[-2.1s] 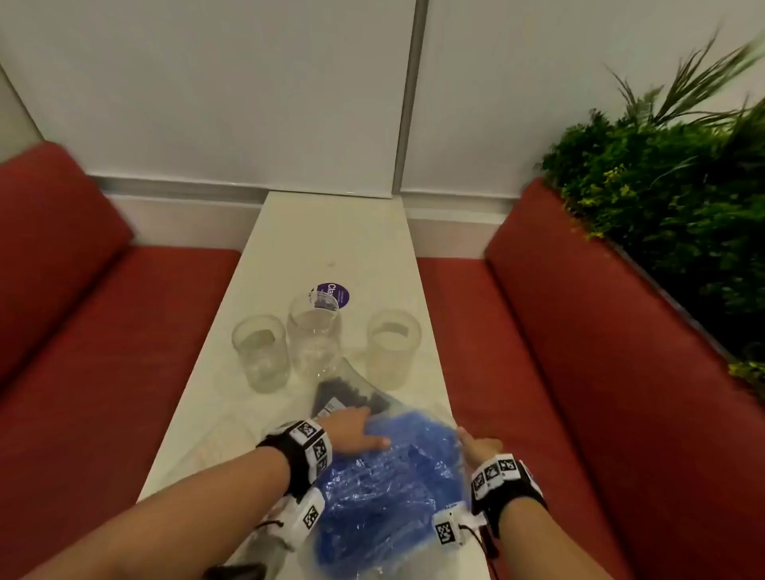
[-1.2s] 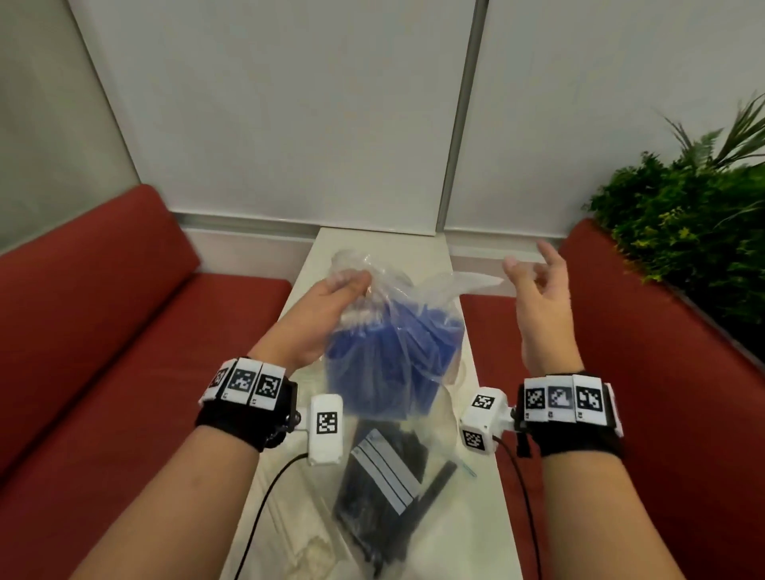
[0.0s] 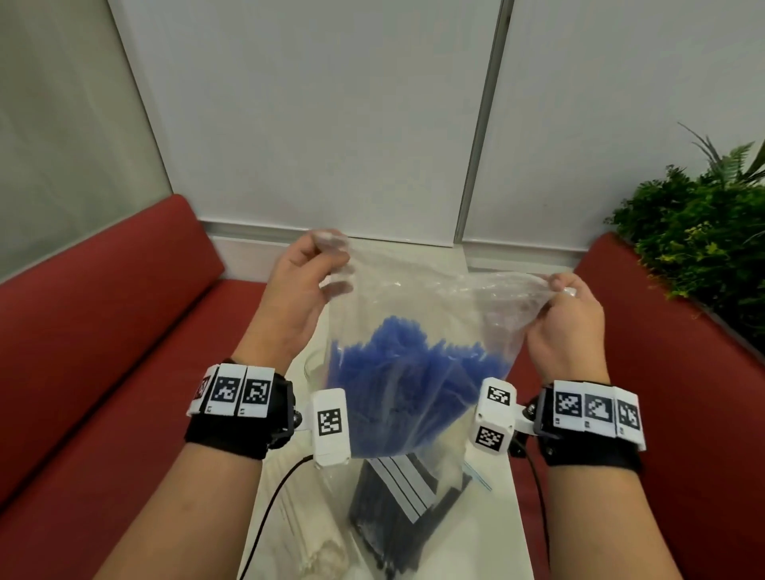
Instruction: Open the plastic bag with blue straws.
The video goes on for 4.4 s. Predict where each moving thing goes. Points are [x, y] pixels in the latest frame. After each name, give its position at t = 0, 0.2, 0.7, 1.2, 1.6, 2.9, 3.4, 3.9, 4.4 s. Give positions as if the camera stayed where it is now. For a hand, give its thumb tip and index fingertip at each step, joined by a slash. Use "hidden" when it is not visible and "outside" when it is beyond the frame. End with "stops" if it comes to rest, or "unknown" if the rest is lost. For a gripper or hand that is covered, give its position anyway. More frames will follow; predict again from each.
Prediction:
clear plastic bag of blue straws: [412, 365] [414, 373] [396, 403] [407, 400] [395, 379] [382, 432] [385, 435] [391, 440] [400, 434]
left hand: [346, 252]/[344, 243] [366, 257]/[369, 248] [406, 278]/[417, 283] [378, 275]/[382, 281] [317, 264]/[319, 266] [388, 364]/[391, 383] [388, 341]/[374, 357] [369, 331]/[339, 328] [385, 363]/[388, 376]
right hand: [536, 308]/[551, 284] [576, 316]/[583, 278] [416, 265]/[412, 269] [421, 292]/[423, 300] [508, 343]/[510, 349] [389, 390]/[388, 385] [388, 375]/[388, 382] [423, 369]/[411, 343] [406, 328]/[391, 352]

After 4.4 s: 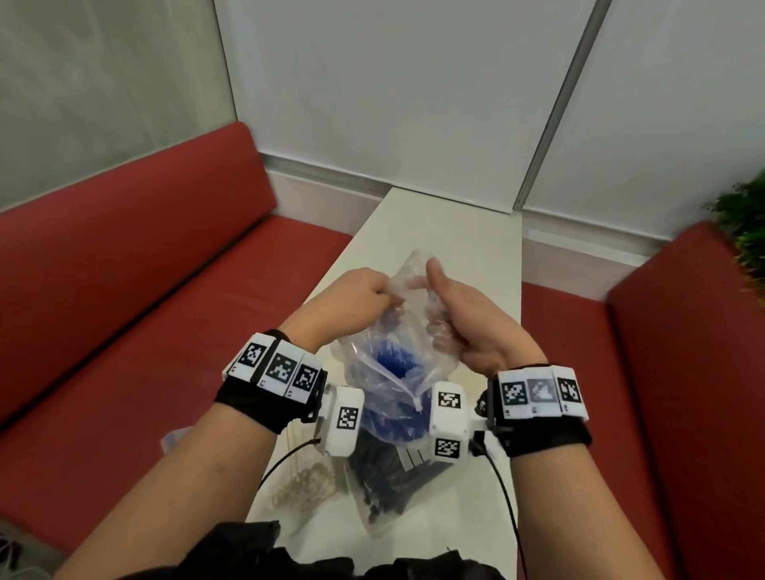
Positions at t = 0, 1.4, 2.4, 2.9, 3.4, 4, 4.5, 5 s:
clear plastic bag of blue straws: [397, 373] [414, 374] [410, 400] [414, 405] [410, 408] [405, 394] [400, 398] [396, 408]
left hand: [397, 300]/[398, 314] [413, 295]/[409, 323] [403, 344]/[382, 309] [399, 391]/[397, 315] [440, 358]/[413, 328] [428, 366]/[413, 364] [391, 387]/[402, 346] [371, 381]/[385, 373]
right hand: [423, 261]/[405, 289] [432, 313]/[418, 323] [438, 387]/[436, 337] [432, 419]/[432, 329] [432, 397]/[451, 382] [440, 381]/[430, 350] [411, 399]/[405, 360] [446, 396]/[461, 377]

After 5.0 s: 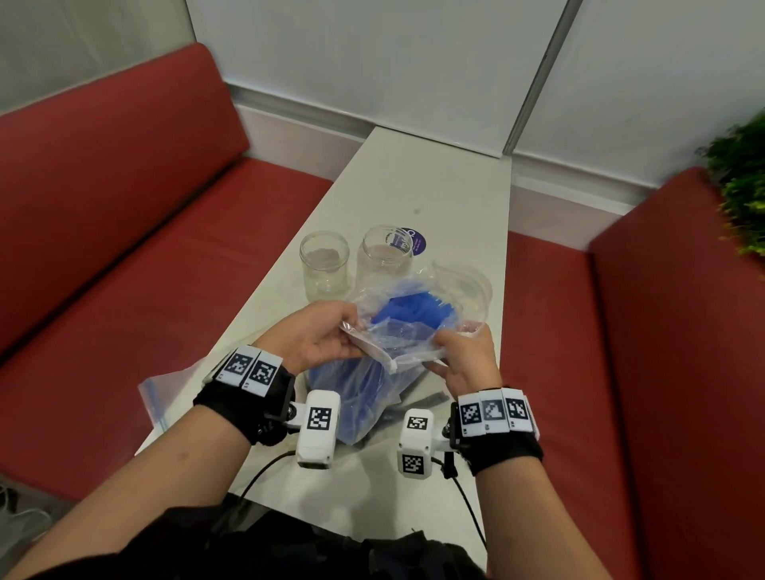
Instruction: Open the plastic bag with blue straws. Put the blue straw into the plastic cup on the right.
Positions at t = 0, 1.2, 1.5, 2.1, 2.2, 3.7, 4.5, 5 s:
clear plastic bag of blue straws: [380, 356] [353, 338] [353, 344] [350, 373] [355, 377] [369, 390] [358, 393] [390, 405]
bunch of blue straws: hidden hidden hidden hidden hidden [346, 356] [345, 283] [405, 236]
left hand: [354, 331]/[368, 323] [348, 256]/[350, 271] [361, 270]/[365, 276] [322, 316]/[317, 331] [323, 322]/[314, 345] [320, 346]/[332, 345] [326, 336]/[332, 347] [324, 287]/[336, 297]
right hand: [430, 344]/[445, 326] [394, 282]/[384, 288] [393, 291]/[382, 300] [383, 336]/[386, 324] [383, 342]/[394, 322] [343, 366]/[347, 359] [336, 283]/[339, 277] [417, 176]/[421, 169]

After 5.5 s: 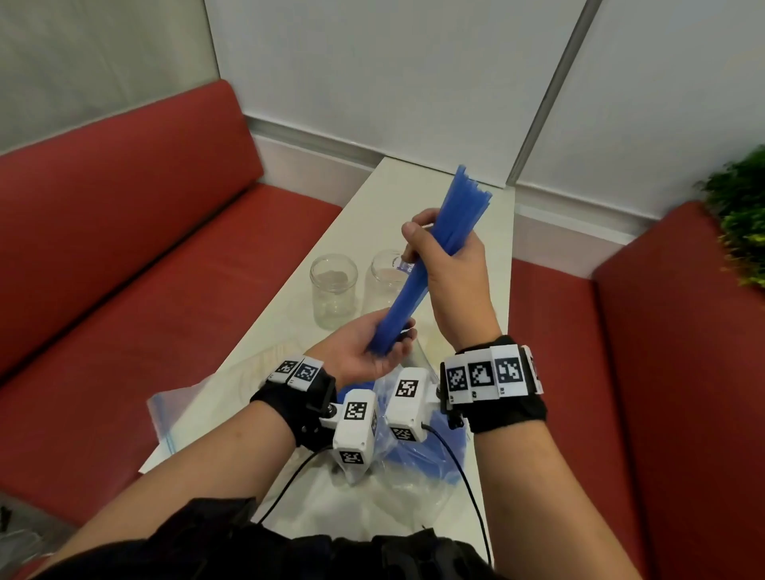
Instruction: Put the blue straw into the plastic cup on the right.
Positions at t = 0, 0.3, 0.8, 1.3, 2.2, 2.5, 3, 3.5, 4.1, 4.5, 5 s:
clear plastic bag of blue straws: [404, 440] [404, 440] [404, 440] [397, 409] [391, 405] [394, 406] [394, 406] [394, 406] [394, 406] [403, 410] [399, 411]
bunch of blue straws: [430, 261] [427, 278] [484, 280] [450, 300] [450, 300] [450, 300] [450, 300] [450, 300] [450, 300] [450, 300] hidden
bunch of blue straws: hidden hidden hidden hidden hidden [363, 369] [425, 263] [440, 241] [517, 231] [478, 301] [459, 291]
left hand: [405, 318]/[412, 326] [375, 312]/[379, 319] [367, 368]/[364, 370] [366, 385]/[367, 368] [343, 360]/[339, 358] [372, 344]/[359, 332] [365, 196]/[389, 228] [400, 280]/[405, 299] [373, 308]/[372, 325] [379, 398]/[380, 374] [365, 371]/[364, 366]
right hand: [408, 228]/[415, 223] [419, 268]/[423, 269] [480, 275]/[486, 277] [450, 291]/[474, 275] [404, 317]/[388, 290] [348, 350]/[356, 356] [394, 225]/[410, 260] [408, 217]/[417, 231] [517, 221]/[511, 228] [462, 299]/[466, 305] [433, 306]/[464, 274]

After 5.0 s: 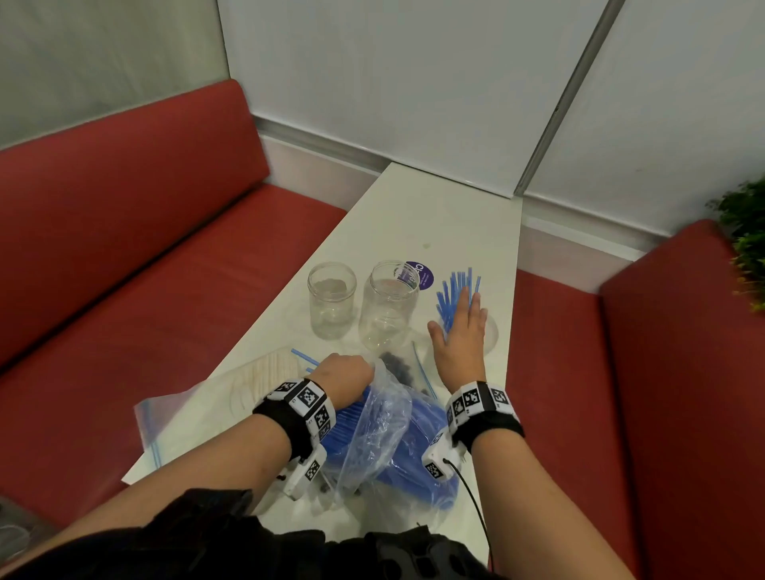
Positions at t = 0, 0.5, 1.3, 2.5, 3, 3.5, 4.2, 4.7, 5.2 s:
clear plastic bag of blue straws: [388, 440] [381, 434] [363, 466] [363, 466] [363, 466] [363, 466] [393, 440] [390, 436] [385, 442]
bunch of blue straws: hidden [355, 387] [376, 348] [445, 242] [431, 258] [441, 284] [475, 318] [460, 304] hidden
left hand: [359, 387]/[358, 382] [349, 366]/[348, 367] [456, 289]/[397, 301] [410, 288]/[431, 302] [407, 295]/[406, 311] [381, 304]/[385, 321] [348, 407]/[356, 388] [349, 372]/[352, 376] [360, 357]/[356, 350]
right hand: [432, 322]/[466, 290] [396, 347]/[377, 327] [343, 316]/[359, 334] [421, 188]/[439, 233] [396, 219]/[411, 261] [439, 277]/[437, 279] [451, 322]/[468, 304] [435, 312]/[474, 288] [376, 374]/[375, 325]

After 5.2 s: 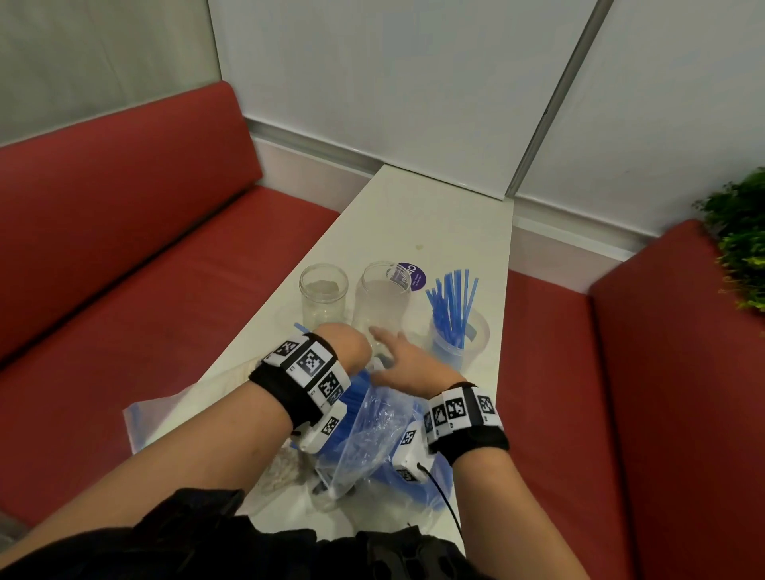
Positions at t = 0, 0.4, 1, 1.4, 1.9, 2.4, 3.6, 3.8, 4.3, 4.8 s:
clear plastic bag of blue straws: [373, 440] [372, 462] [372, 462] [372, 462] [372, 462] [372, 462] [388, 445] [388, 443] [388, 443] [373, 448]
bunch of blue straws: [359, 383] [368, 341] [446, 241] [446, 241] [438, 260] [438, 268] [459, 310] [465, 304] hidden hidden
left hand: [351, 358]/[347, 351] [411, 288]/[385, 290] [371, 207]/[396, 230] [416, 312]/[425, 329] [412, 319]/[407, 331] [391, 303]/[388, 314] [354, 387]/[355, 385] [345, 385]/[347, 387] [346, 376]/[345, 375] [363, 329]/[362, 339]
right hand: [367, 375]/[366, 325] [334, 335]/[350, 365] [409, 210]/[419, 246] [409, 205]/[422, 230] [405, 227]/[430, 261] [400, 247]/[416, 282] [456, 304]/[472, 279] [442, 319]/[458, 293] [434, 315]/[458, 283] [354, 377]/[361, 376]

